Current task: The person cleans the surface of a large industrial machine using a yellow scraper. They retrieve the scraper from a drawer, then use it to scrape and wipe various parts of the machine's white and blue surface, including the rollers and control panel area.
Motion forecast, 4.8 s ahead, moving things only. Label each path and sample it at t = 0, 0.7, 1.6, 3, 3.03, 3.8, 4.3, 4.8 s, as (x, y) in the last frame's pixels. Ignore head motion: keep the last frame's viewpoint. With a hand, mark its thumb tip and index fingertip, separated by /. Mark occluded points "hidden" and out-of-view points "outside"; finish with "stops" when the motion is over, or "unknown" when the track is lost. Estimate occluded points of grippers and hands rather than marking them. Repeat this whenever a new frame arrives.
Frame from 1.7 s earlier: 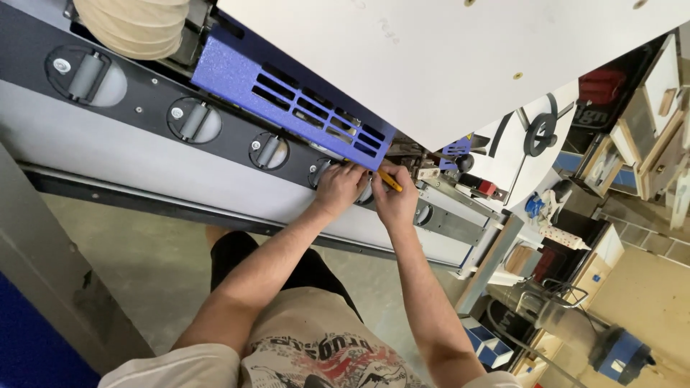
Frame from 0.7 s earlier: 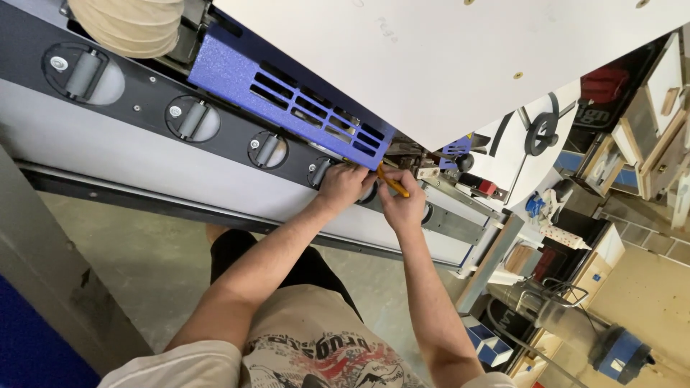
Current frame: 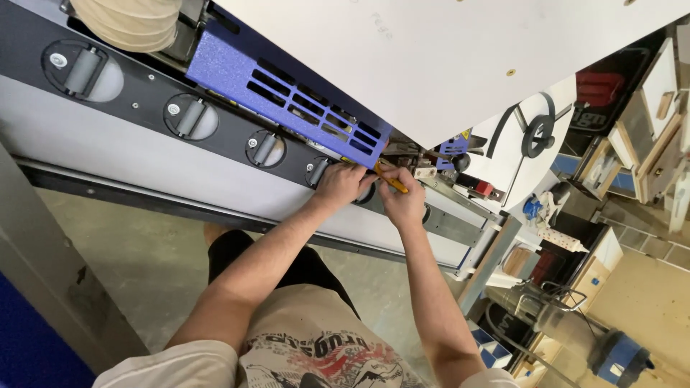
yellow scraper: (390, 180) (392, 172) (406, 232) (399, 218) (393, 213) (388, 176) stops
left hand: (377, 177)/(368, 168) (377, 176)/(368, 167) (364, 151)/(366, 156) (358, 163)/(354, 161) (358, 163)/(354, 162) (362, 166)/(358, 164) (359, 169)/(356, 171) (361, 163)/(359, 166)
right hand: (384, 181)/(384, 178) (385, 173)/(390, 168) (402, 234)/(411, 233) (394, 219)/(401, 216) (388, 212)/(394, 209) (379, 170)/(389, 169) (380, 165)/(385, 165) (379, 167)/(385, 166)

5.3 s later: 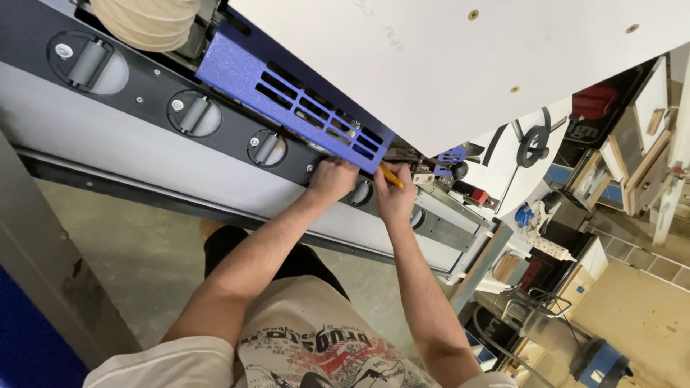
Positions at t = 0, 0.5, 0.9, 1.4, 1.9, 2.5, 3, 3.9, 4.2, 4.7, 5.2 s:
yellow scraper: (390, 177) (386, 181) (387, 182) (397, 214) (407, 236) (407, 247) (370, 197) (369, 190) (364, 187) (359, 180) (359, 182)
left hand: (356, 168)/(353, 171) (357, 168)/(354, 170) (360, 171)/(356, 171) (372, 183)/(374, 178) (356, 159)/(355, 151) (356, 163)/(353, 150) (343, 171)/(352, 165) (352, 165)/(361, 163) stops
right hand: (379, 170)/(384, 169) (375, 174)/(383, 172) (377, 177)/(384, 175) (399, 218)/(408, 216) (408, 241)/(415, 238) (405, 251)/(410, 245) (362, 209)/(365, 205) (371, 201)/(372, 187) (369, 203)/(366, 181) (364, 187)/(362, 173) (364, 189)/(362, 175)

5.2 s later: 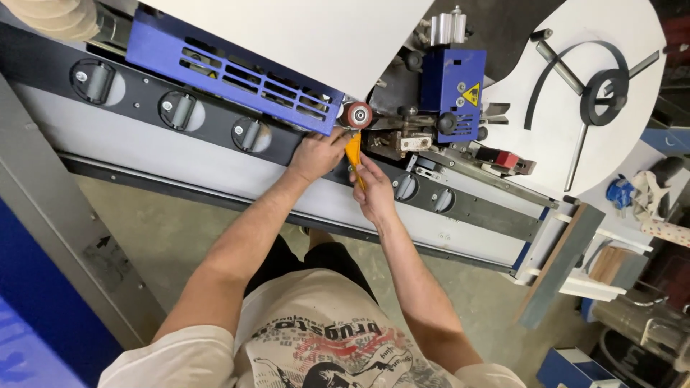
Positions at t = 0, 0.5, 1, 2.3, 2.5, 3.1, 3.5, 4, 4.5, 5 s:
yellow scraper: (355, 160) (357, 158) (372, 173) (363, 149) (360, 148) (364, 146) (360, 145) (354, 143) hidden hidden
left hand: (343, 142)/(351, 136) (343, 141)/(354, 135) (351, 161)/(352, 161) (362, 147)/(361, 146) (362, 148)/(362, 146) (363, 148)/(359, 149) (364, 148)/(359, 152) (360, 149)/(355, 154) (362, 148)/(363, 142) (357, 145)/(357, 148)
right hand: (359, 166)/(359, 153) (362, 166)/(362, 152) (372, 186)/(380, 173) (365, 152)/(374, 153) (362, 148)/(374, 156) (365, 153)/(374, 153) (364, 146)/(378, 155) (357, 140)/(378, 153) stops

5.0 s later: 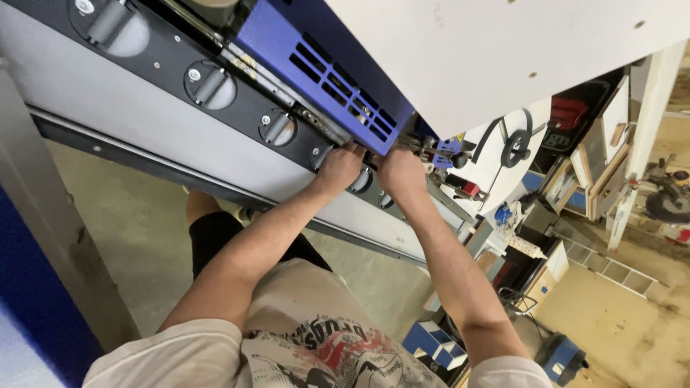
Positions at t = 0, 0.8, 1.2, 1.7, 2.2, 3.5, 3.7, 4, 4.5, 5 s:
yellow scraper: hidden (381, 165) (386, 205) (384, 227) (398, 247) (403, 259) (401, 260) (382, 247) (320, 131) (315, 114)
left hand: (361, 155)/(359, 158) (363, 164)/(362, 158) (361, 150)/(359, 152) (366, 142)/(366, 146) (355, 141)/(356, 139) (360, 136)/(356, 135) (353, 146)/(350, 146) (294, 145)/(283, 146) (313, 119)/(309, 117) (314, 105)/(313, 103)
right hand: (376, 157)/(388, 171) (384, 170)/(390, 174) (391, 218)/(393, 216) (392, 242)/(390, 238) (404, 260)/(401, 254) (406, 273)/(404, 268) (403, 275)/(403, 267) (387, 257)/(388, 246) (322, 142)/(326, 131) (319, 130)/(326, 127)

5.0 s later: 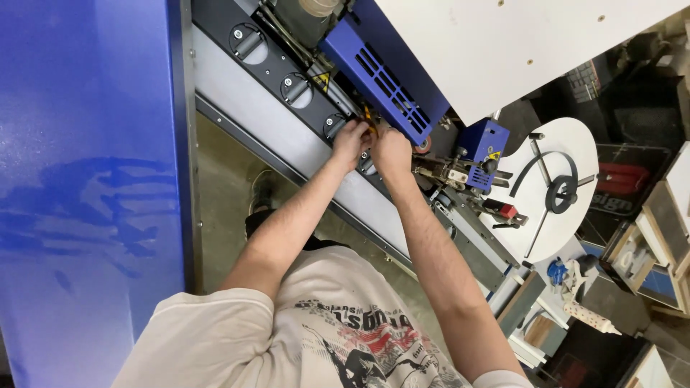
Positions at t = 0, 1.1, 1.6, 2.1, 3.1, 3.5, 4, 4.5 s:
yellow scraper: (371, 122) (388, 190) (390, 200) (393, 205) (431, 256) (439, 266) (439, 274) (431, 286)
left hand: (371, 121)/(370, 121) (353, 100)/(349, 97) (355, 99)/(349, 96) (345, 100)/(340, 103) (301, 221)/(296, 219) (289, 232)/(281, 232) (389, 158)/(384, 153) (400, 147)/(398, 145)
right hand: (373, 134)/(378, 134) (389, 203)/(394, 193) (389, 213)/(394, 204) (395, 218)/(400, 208) (434, 270)/(435, 262) (443, 280)/(443, 272) (443, 289)/(444, 281) (433, 305)/(435, 298)

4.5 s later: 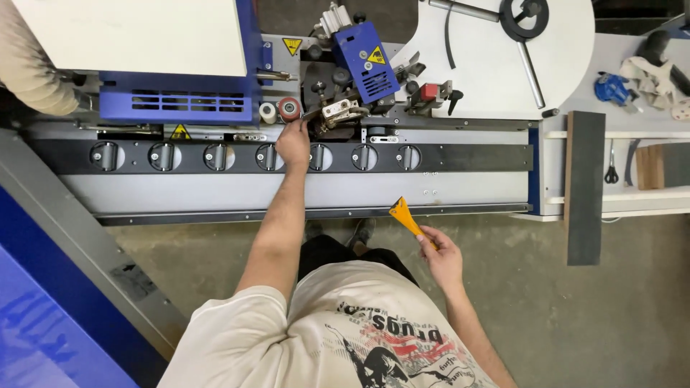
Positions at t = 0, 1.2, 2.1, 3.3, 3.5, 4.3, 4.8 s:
yellow scraper: (410, 222) (400, 214) (487, 219) (399, 133) (396, 128) stops
left hand: (305, 124)/(302, 123) (340, 193)/(334, 203) (474, 202)/(468, 200) (405, 149)/(399, 135) (403, 145)/(395, 131) stops
right hand: (422, 238)/(423, 229) (415, 232)/(414, 221) (508, 234)/(499, 223) (408, 140)/(402, 130) (405, 136)/(400, 126) (402, 134)/(397, 125) (399, 134)/(394, 125)

